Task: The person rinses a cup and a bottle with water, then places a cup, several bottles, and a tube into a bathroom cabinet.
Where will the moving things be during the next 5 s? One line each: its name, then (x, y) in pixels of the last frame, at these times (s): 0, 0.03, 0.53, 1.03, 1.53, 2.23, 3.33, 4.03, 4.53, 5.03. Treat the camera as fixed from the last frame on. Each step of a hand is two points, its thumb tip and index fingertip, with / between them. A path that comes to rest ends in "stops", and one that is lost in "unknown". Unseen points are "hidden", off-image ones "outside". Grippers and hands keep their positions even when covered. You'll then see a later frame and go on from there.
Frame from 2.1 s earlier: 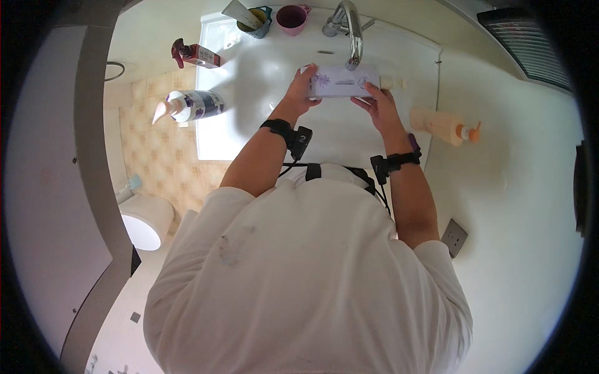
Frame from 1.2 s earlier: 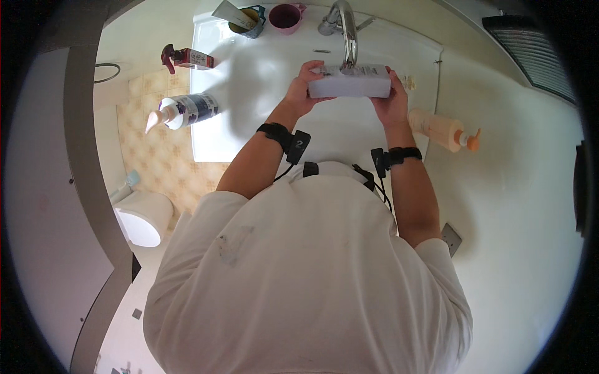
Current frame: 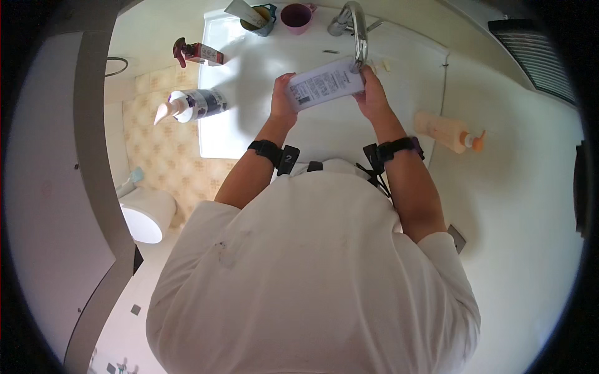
lavender pump bottle: (327, 83) (326, 83) (323, 86) (324, 87) (320, 89) (309, 88) (318, 87) (323, 96) (316, 93) (309, 106)
left hand: (287, 75)/(298, 74) (284, 76)/(294, 75) (282, 79)/(289, 77) (284, 81)/(296, 80) (278, 84)/(284, 81) (270, 89)/(271, 74) (289, 97)/(286, 83) (289, 95)/(293, 90) (293, 107)/(286, 87) (295, 119)/(288, 98)
right hand: (363, 65)/(352, 66) (359, 66)/(349, 67) (369, 65)/(353, 60) (371, 65)/(356, 58) (369, 68)/(356, 57) (348, 69)/(344, 67) (352, 69)/(351, 67) (347, 78)/(355, 62) (345, 73)/(348, 71) (340, 69)/(332, 65)

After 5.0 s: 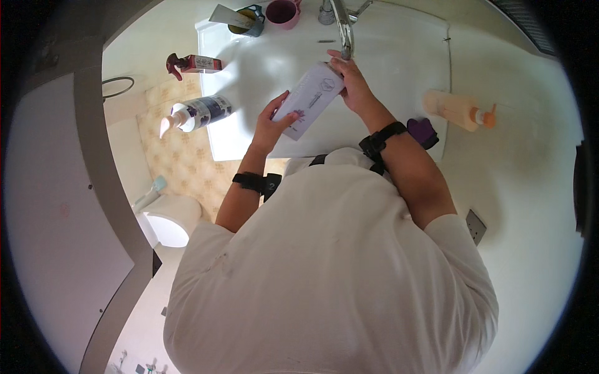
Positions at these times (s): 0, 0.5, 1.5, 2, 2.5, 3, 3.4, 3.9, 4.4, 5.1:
lavender pump bottle: (310, 99) (310, 101) (306, 104) (307, 103) (316, 96) (315, 92) (306, 95) (323, 102) (342, 111) (358, 133)
left hand: (298, 115)/(288, 94) (297, 121)/(285, 98) (290, 118)/(283, 101) (289, 115)/(283, 99) (300, 108)/(292, 91) (302, 116)/(291, 92) (295, 122)/(284, 100) (312, 127)/(298, 93) (337, 127)/(327, 98) (344, 148)/(340, 108)
right hand: (335, 58)/(328, 56) (358, 52)/(328, 58) (338, 53)/(325, 63) (332, 61)/(321, 67) (340, 54)/(330, 51) (354, 45)/(329, 50) (350, 47)/(318, 53) (359, 61)/(331, 64) (349, 121)/(349, 84) (369, 139)/(380, 102)

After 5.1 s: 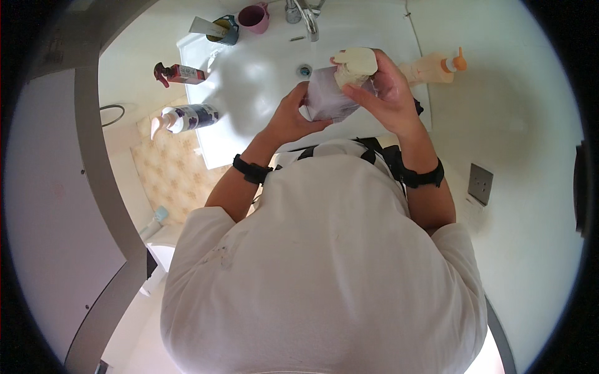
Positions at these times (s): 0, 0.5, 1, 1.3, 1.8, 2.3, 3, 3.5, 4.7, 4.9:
lavender pump bottle: (335, 92) (327, 93) (360, 79) (399, 38) (376, 0) outside (383, 2) stops
peach bottle with orange pump: (430, 69) (430, 69) (430, 69) (430, 69) (430, 69) (430, 69) (430, 69) (429, 68) (339, 60) (333, 59)
left hand: (330, 121)/(318, 86) (321, 125)/(310, 87) (323, 104)/(319, 73) (297, 114)/(295, 99) (277, 128)/(276, 119) (277, 121)/(277, 114) (282, 116)/(283, 111) (295, 102)/(296, 98) (299, 50)/(309, 60) (304, 65)/(304, 59)
right hand: (345, 90)/(347, 56) (332, 100)/(331, 60) (356, 88)/(376, 64) (396, 36)/(416, 29) (363, 7)/outside outside (367, 71)/(369, 66) (424, 65)/(446, 62) (358, 55)/(360, 47) (360, 45)/(360, 44)

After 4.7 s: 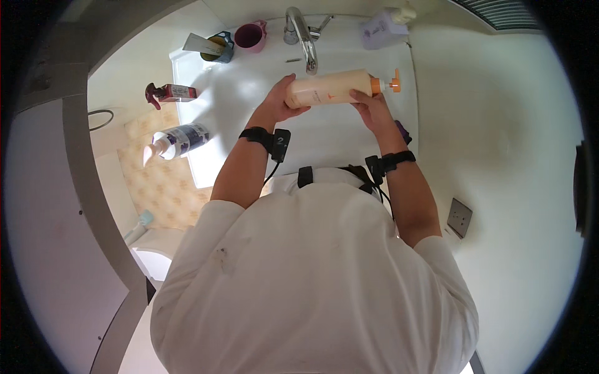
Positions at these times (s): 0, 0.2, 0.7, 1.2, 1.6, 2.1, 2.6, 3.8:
peach bottle with orange pump: (332, 88) (326, 87) (315, 89) (292, 98) (276, 108) (286, 103) (294, 105) (282, 117)
left hand: (292, 75)/(301, 85) (296, 93)/(297, 84) (283, 85)/(285, 87) (262, 92)/(270, 97) (261, 116)/(251, 110) (237, 106)/(243, 105) (281, 119)/(271, 101) (269, 140)/(261, 123)
right hand: (352, 88)/(354, 76) (355, 77)/(354, 73) (344, 76)/(342, 66) (322, 66)/(317, 72) (303, 74)/(308, 81) (316, 68)/(310, 70) (319, 65)/(315, 72) (307, 69)/(308, 68)

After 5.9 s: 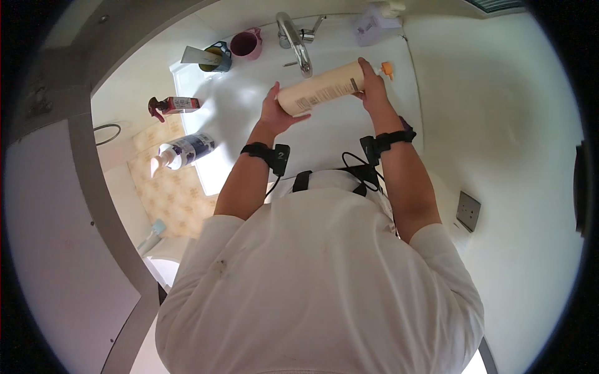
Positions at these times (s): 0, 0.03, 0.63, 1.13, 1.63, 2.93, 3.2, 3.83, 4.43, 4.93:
peach bottle with orange pump: (324, 87) (319, 88) (310, 116) (421, 71) (414, 60) stops
chrome faucet lever: (318, 24) (318, 24) (318, 24) (318, 24) (318, 24) (311, 25) (306, 30) stops
purple scrub brush: (406, 126) (406, 126) (406, 126) (406, 126) (406, 126) (406, 126) (406, 126) (395, 129) (386, 128) (369, 150)
left hand: (280, 87)/(299, 90) (279, 86)/(297, 89) (270, 116)/(294, 124) (267, 126)/(278, 123) (265, 140)/(276, 138) (254, 143)/(262, 142) (254, 138)/(261, 137) (258, 139)/(264, 138) (271, 179)/(274, 174) (228, 195)/(210, 198)
right hand: (356, 59)/(354, 67) (353, 59)/(353, 70) (335, 86)/(328, 86) (428, 62)/(437, 54) (422, 46)/(434, 41) (304, 36)/(301, 16) (331, 77)/(328, 72) (395, 137)/(402, 127) (384, 128)/(391, 120) (366, 142)/(368, 130)

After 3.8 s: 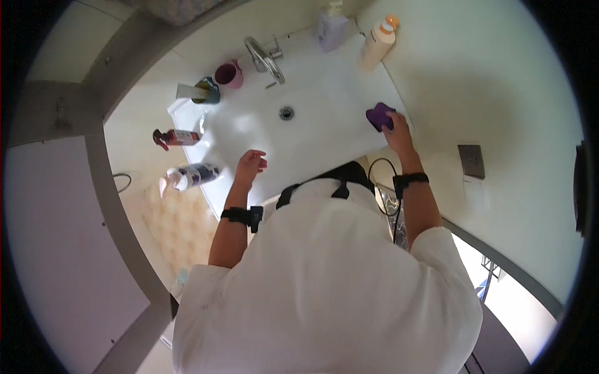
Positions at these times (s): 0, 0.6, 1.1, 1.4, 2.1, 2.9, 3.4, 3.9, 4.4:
purple scrub brush: (380, 117) (374, 121) (357, 150) (373, 163) (401, 186) (405, 156) (405, 149) (355, 137) (272, 149)
white and purple LUX pump bottle: (194, 176) (194, 176) (194, 176) (194, 173) (212, 179) (89, 71) (88, 70) (95, 83) (95, 83)
left hand: (259, 157)/(264, 155) (277, 191)/(279, 186) (239, 217)/(223, 222) (210, 168)/(180, 178) (223, 172)/(196, 171) (85, 35)/(46, 92) (115, 69)/(80, 90) (284, 149)/(281, 136) (288, 136)/(301, 121)
right hand: (384, 127)/(387, 115) (371, 121)/(376, 113) (357, 135)/(356, 126) (372, 147)/(380, 139) (397, 174)/(404, 167) (395, 143)/(399, 135) (400, 139)/(404, 130) (361, 134)/(367, 119) (303, 158)/(292, 125)

